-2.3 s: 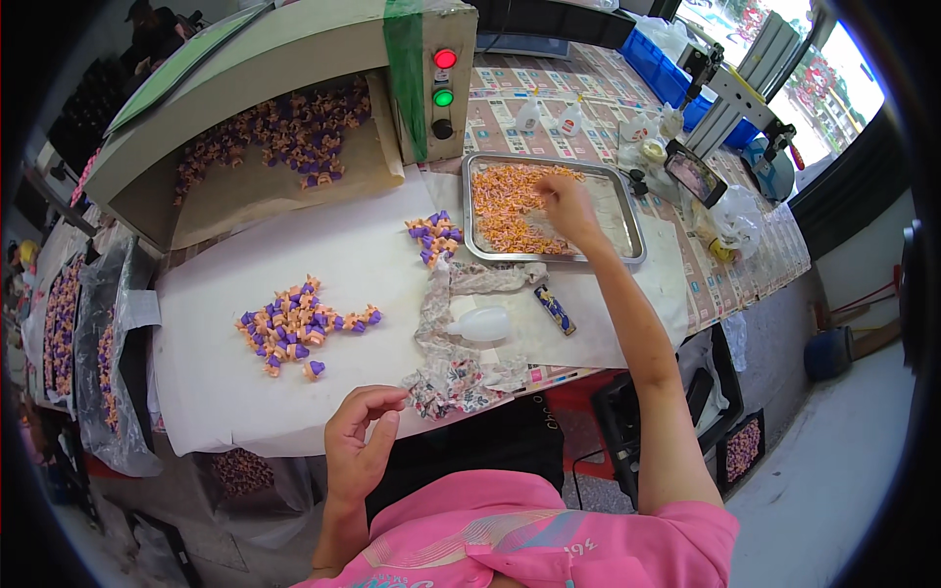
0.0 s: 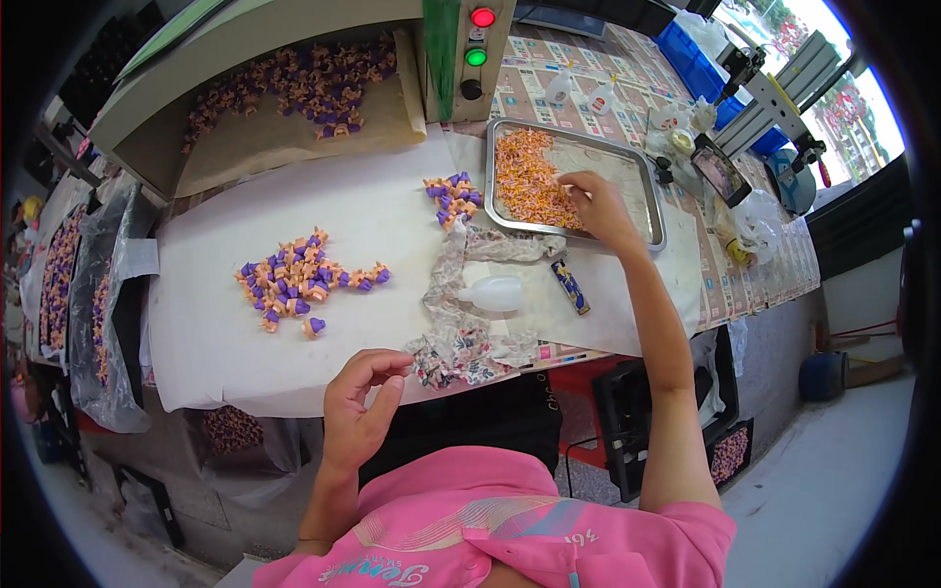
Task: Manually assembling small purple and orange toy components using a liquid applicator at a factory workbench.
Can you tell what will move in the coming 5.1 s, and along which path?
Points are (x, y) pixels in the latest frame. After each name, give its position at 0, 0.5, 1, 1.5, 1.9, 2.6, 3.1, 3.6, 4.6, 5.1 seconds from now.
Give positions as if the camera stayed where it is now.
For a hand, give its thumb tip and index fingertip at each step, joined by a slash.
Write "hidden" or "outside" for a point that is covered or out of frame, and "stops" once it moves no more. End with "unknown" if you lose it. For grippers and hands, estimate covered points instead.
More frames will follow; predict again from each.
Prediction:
white plastic glue bottle: (494, 294) (494, 294) (494, 294) (494, 294) (494, 294) (494, 294) (494, 294) (487, 305) (444, 348) (507, 317)
right hand: (578, 194)/(567, 180) (563, 211)/(563, 202) (568, 228)/(572, 220) (584, 207)/(584, 203) (594, 211)/(594, 207) (565, 185)/(556, 178) (567, 215)/(561, 198) (491, 336)/(488, 301) (431, 381)/(426, 345) (480, 343)/(482, 311)

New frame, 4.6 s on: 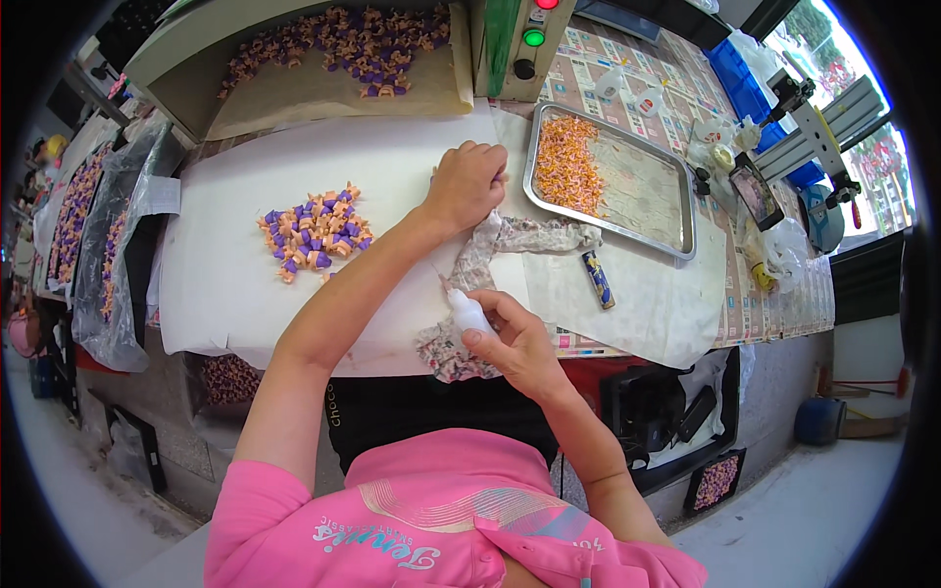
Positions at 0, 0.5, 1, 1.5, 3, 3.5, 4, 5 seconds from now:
white plastic glue bottle: (469, 315) (537, 293) (538, 302) (568, 318) (547, 329) (549, 330) (548, 330) (552, 272)
purple and orange toy figure: hidden (431, 244) (412, 261) (440, 301) (445, 310) (446, 311) (452, 306) (463, 297)
left hand: (496, 183)/(498, 174) (422, 247)/(433, 233) (411, 271)/(415, 252) (439, 303)/(442, 290) (445, 313)/(445, 299) (446, 315)/(445, 299) unknown
right hand: (464, 338)/(463, 299) (521, 305)/(527, 273) (509, 308)/(519, 277) (512, 326)/(541, 303) (492, 336)/(517, 314) (492, 340)/(520, 315) (493, 339)/(520, 317) (569, 265)/(573, 250)

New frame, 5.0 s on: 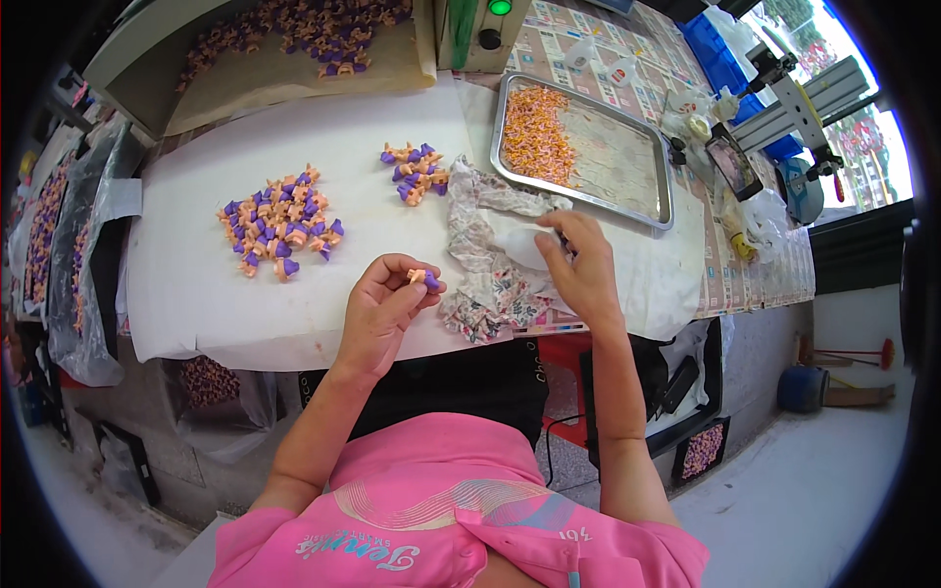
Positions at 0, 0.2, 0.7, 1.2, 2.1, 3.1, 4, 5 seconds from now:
white plastic glue bottle: (525, 247) (529, 239) (529, 239) (529, 239) (529, 239) (529, 239) (529, 239) (472, 298)
purple and orange toy figure: (423, 279) (426, 280) (414, 284) (417, 293) (420, 308) (430, 321) (402, 292) hidden
tiny orange toy part: hidden hidden (546, 156) (437, 289) (434, 307) hidden hidden hidden
left hand: (420, 283)/(421, 267) (421, 285)/(422, 269) (410, 288)/(411, 271) (415, 295)/(415, 281) (420, 315)/(418, 298) (426, 333)/(427, 317) (404, 302)/(401, 290) (507, 297)/(511, 274)
right hand: (543, 237)/(546, 221) (559, 176)/(557, 163) (548, 157)/(548, 155) (445, 282)/(448, 281) (438, 310)/(440, 304) (439, 326)/(450, 320) (481, 295)/(486, 282) (519, 317)/(521, 294)

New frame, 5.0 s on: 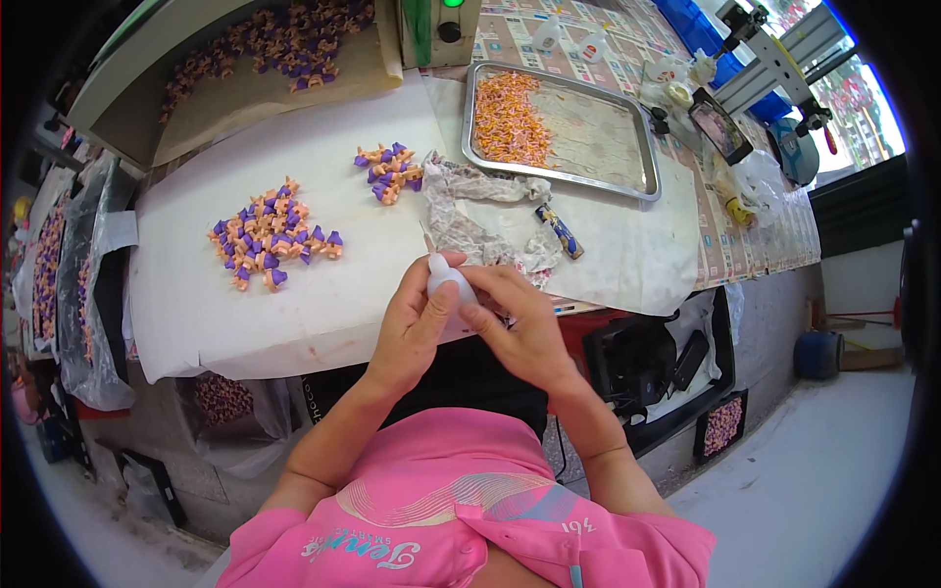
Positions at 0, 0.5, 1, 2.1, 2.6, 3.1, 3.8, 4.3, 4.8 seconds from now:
white plastic glue bottle: (450, 290) (504, 359) (568, 385) (596, 384) (591, 384) (590, 384) (589, 383) (582, 387) (558, 413)
blue patterned lighter: (559, 231) (586, 238) (579, 370) (587, 362) (586, 361) (588, 361) (589, 361) (591, 366) (612, 266)
left hand: (450, 282)/(460, 259) (538, 372)/(533, 335) (597, 405)/(595, 381) (621, 402)/(619, 384) (617, 401)/(614, 383) unknown
right hand: (470, 302)/(470, 277) (594, 257)/(606, 242) (623, 360)/(604, 383) (638, 357)/(620, 376) (635, 357)/(616, 377) (635, 356)/(616, 376) (637, 355)/(617, 375) (628, 361)/(609, 383) (637, 304)/(640, 283)

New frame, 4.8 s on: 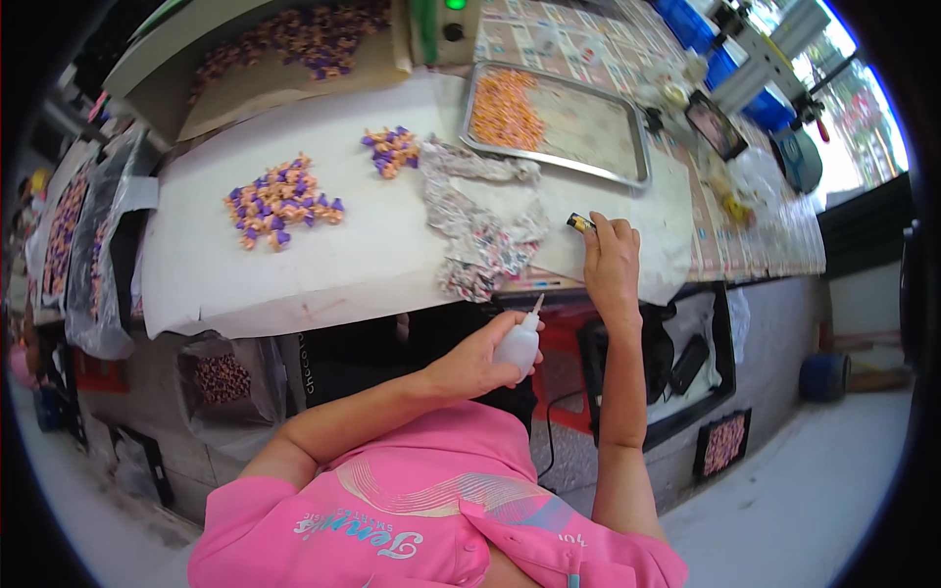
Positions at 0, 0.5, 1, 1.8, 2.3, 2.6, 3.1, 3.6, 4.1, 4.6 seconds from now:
white plastic glue bottle: (518, 345) (473, 284) (490, 224) (501, 212) (493, 220) (492, 224) (478, 231) (450, 251) (437, 264) (438, 266)
blue patterned lighter: (585, 226) (554, 210) stops
purple and orange toy figure: hidden hidden hidden hidden (299, 189) (299, 189) (299, 197) (319, 239) (324, 246) (325, 246)
small heap of purple and orange figures: (391, 150) (391, 150) (391, 150) (383, 170) (370, 177) stops
large heap of purple and orange figures: (281, 203) (281, 203) (281, 203) (281, 203) (251, 200) (239, 200) (251, 194) stops
left hand: (527, 373)/(540, 329) (429, 343)/(429, 250) (298, 205)/(299, 163) (336, 173)/(340, 143) (270, 183)/(274, 158) (247, 171)/(250, 155) (301, 201)/(299, 184) (318, 245)/(319, 228) (326, 252)/(324, 237) (328, 253)/(326, 237)
right hand: (592, 232)/(594, 214) (419, 295)/(429, 278) (413, 219)/(438, 199) (424, 191)/(450, 179) (423, 196)/(442, 188) (417, 198)/(439, 190) (404, 206)/(422, 199) (358, 237)/(380, 221) (344, 251)/(366, 234) (348, 252)/(370, 235)

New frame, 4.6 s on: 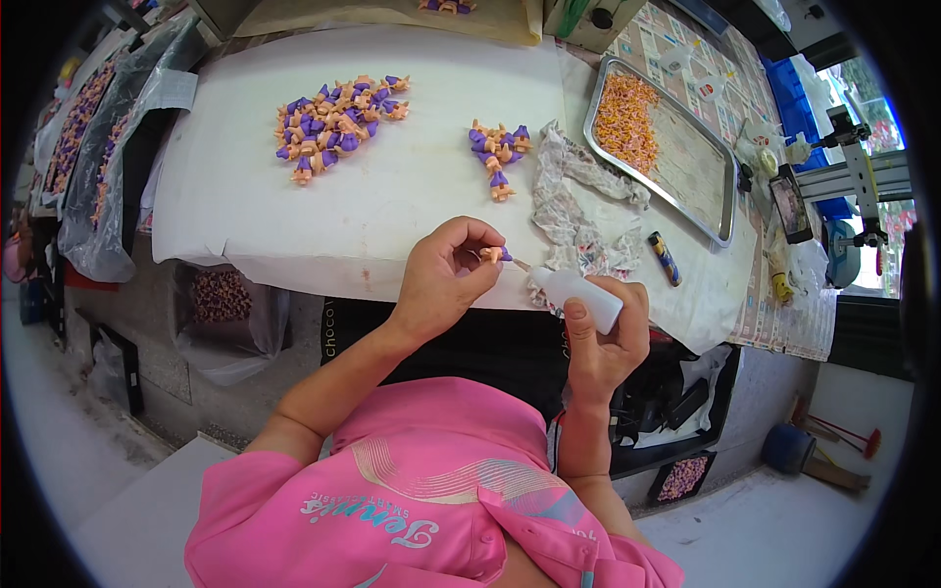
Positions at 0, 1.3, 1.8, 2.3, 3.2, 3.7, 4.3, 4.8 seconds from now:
white plastic glue bottle: (581, 298) (592, 296) (619, 241) (621, 226) stops
purple and orange toy figure: (496, 254) (507, 257) (525, 250) (528, 246) (516, 251) (520, 272) (533, 296) (539, 296)
tiny orange toy part: hidden hidden hidden hidden (638, 166) (535, 279) (541, 298) (547, 295)
left hand: (500, 265)/(501, 244) (511, 264)/(513, 247) (530, 260)/(530, 240) (533, 258)/(535, 234) (522, 263)/(523, 239) (525, 282)/(528, 259) (527, 296)/(540, 285) (536, 306)/(549, 288)
right hand: (567, 298)/(591, 283) (591, 297)/(613, 284) (653, 239)/(654, 237) (676, 180)/(677, 172) (655, 168)/(648, 170) (542, 286)/(550, 279) (546, 303)/(555, 297) (553, 300)/(561, 295)

